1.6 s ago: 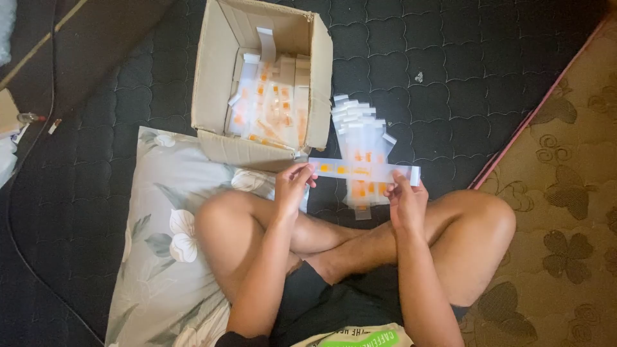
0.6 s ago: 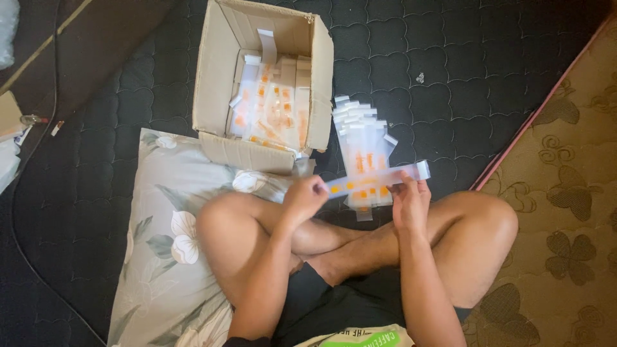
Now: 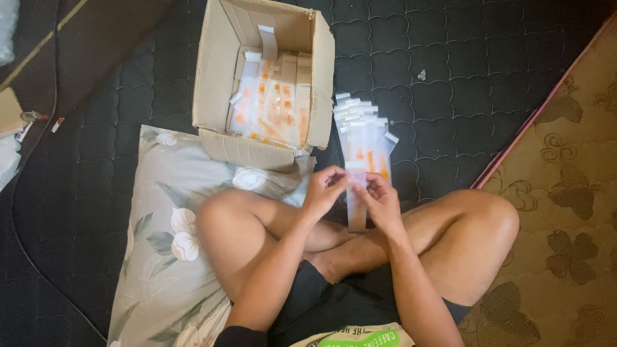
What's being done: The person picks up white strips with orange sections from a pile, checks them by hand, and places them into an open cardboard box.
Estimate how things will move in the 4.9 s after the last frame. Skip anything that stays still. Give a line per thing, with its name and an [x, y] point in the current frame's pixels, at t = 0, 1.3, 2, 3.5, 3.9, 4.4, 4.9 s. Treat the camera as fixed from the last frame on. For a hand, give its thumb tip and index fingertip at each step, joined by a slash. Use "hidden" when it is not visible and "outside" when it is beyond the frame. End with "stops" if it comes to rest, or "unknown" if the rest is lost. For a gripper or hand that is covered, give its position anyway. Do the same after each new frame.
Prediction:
translucent white strip with orange print: [357, 198] [347, 179] [345, 181] [354, 192] [339, 196] stops
left hand: [350, 177]/[351, 177] [341, 141]/[341, 140] [341, 142]/[340, 141] [349, 161]/[350, 156] [343, 154]/[342, 157] stops
right hand: [354, 187]/[357, 177] [349, 229]/[350, 212] [347, 231]/[344, 218] [366, 169]/[357, 164] [346, 194]/[337, 195] [351, 232]/[342, 233] [350, 234]/[340, 234]

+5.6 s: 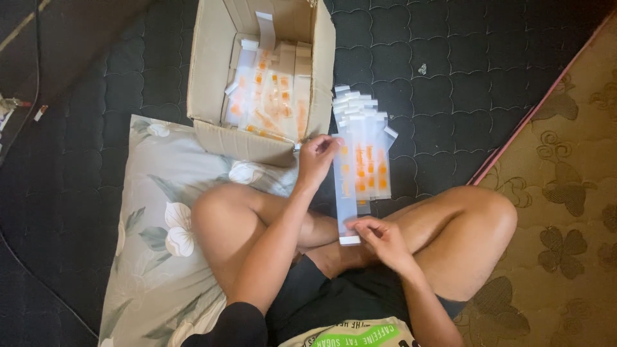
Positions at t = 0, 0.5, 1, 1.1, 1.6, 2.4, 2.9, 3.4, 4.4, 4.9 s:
translucent white strip with orange print: [345, 190] [389, 174] [368, 182] [373, 180] [370, 171] [369, 170] [370, 170] [374, 171] [357, 194] [354, 175]
left hand: [339, 141]/[339, 143] [329, 169]/[329, 163] [332, 183]/[333, 177] [330, 180]/[332, 174] [314, 165]/[316, 163] [315, 164]/[316, 160] [316, 163]/[317, 160] [318, 167]/[320, 163] [349, 178]/[350, 175] [345, 137]/[346, 139]
right hand: [357, 225]/[348, 227] [423, 179]/[436, 167] [349, 175]/[357, 173] [359, 172]/[368, 168] [402, 173]/[406, 175] [401, 173]/[407, 173] [401, 174]/[406, 174] [406, 172]/[410, 172] [355, 184]/[359, 176] [352, 212]/[355, 200]

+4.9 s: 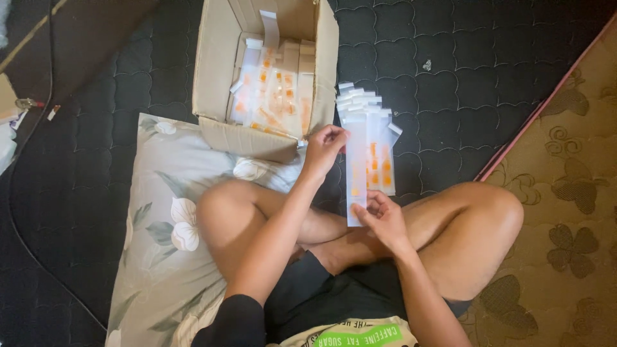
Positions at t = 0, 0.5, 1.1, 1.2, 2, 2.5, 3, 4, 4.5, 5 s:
translucent white strip with orange print: [357, 172] [350, 170] [351, 171] [350, 171] [369, 166] [398, 192] [357, 171] [353, 164] [353, 163] [371, 189]
left hand: [348, 134]/[349, 135] [343, 134]/[343, 134] [345, 134]/[344, 134] [345, 135]/[344, 134] [328, 153]/[325, 153] [357, 191]/[355, 186] [318, 167]/[319, 166] [314, 162]/[314, 160] [312, 158]/[312, 156] [348, 193]/[353, 182]
right hand: [355, 208]/[359, 196] [348, 220]/[350, 203] [346, 222]/[349, 204] [346, 222]/[349, 204] [420, 183]/[425, 183] [357, 181]/[361, 178] [386, 171]/[391, 170] [403, 170]/[406, 168] stops

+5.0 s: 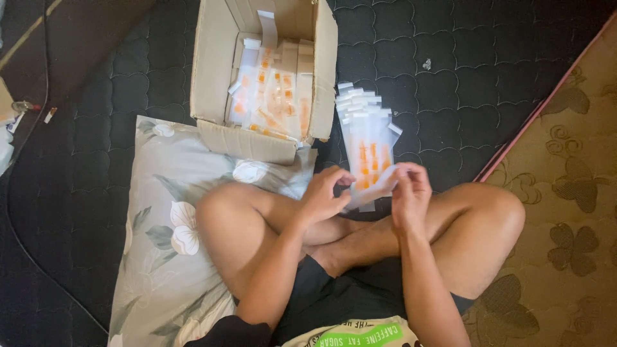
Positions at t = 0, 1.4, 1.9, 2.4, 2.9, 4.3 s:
translucent white strip with orange print: [372, 191] [354, 179] [354, 178] [353, 178] [365, 181] [354, 177]
left hand: [348, 195]/[353, 184] [348, 132]/[348, 137] [348, 131]/[347, 136] [348, 130]/[348, 135] [350, 141]/[351, 143] [352, 141]/[350, 141]
right hand: [401, 169]/[402, 168] [356, 222]/[356, 206] [355, 222]/[354, 206] [356, 221]/[353, 208] [377, 208]/[374, 204] [360, 205]/[350, 202]

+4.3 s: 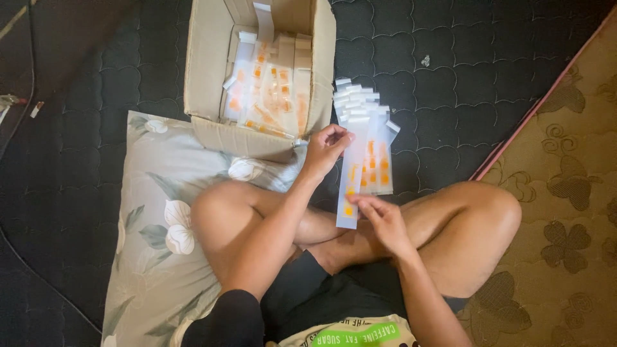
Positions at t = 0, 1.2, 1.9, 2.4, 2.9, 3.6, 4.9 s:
translucent white strip with orange print: [353, 173] [350, 172] [359, 160] [358, 159] [359, 153] [359, 144] [359, 144]
translucent white strip with orange print: [267, 116] [267, 116] [267, 116] [267, 116] hidden hidden [350, 159]
left hand: [351, 137]/[349, 137] [348, 137]/[347, 135] [358, 133]/[353, 133] [360, 133]/[356, 120] [287, 64]/[293, 64] [261, 94]/[264, 97] [347, 162]/[346, 157]
right hand: [359, 202]/[349, 199] [356, 224]/[346, 224] [361, 188]/[366, 192] [356, 185]/[374, 185] [315, 145]/[323, 138] [263, 121]/[273, 103] [354, 165]/[352, 156]

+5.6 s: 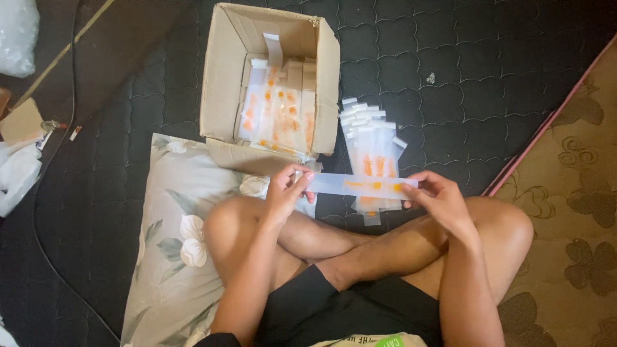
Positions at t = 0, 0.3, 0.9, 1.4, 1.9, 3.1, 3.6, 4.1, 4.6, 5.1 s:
translucent white strip with orange print: [360, 186] [361, 181] [363, 179] [362, 178] [380, 188] [365, 206] [358, 204] [359, 204] [357, 201] [376, 184]
left hand: [311, 176]/[313, 173] [316, 177]/[317, 172] [319, 174]/[320, 171] [318, 175]/[318, 170] [336, 202]/[335, 200] [356, 164]/[356, 161] [352, 164]/[351, 162] [353, 162]/[351, 161] [344, 157]/[343, 153] [328, 180]/[323, 178]
right hand: [404, 190]/[407, 183] [410, 181]/[410, 177] [414, 179]/[414, 177] [411, 178]/[411, 177] [422, 174]/[423, 171] [361, 228]/[363, 213] [354, 237]/[356, 220] [354, 237]/[356, 220] [359, 233]/[364, 225] [396, 202]/[402, 198]

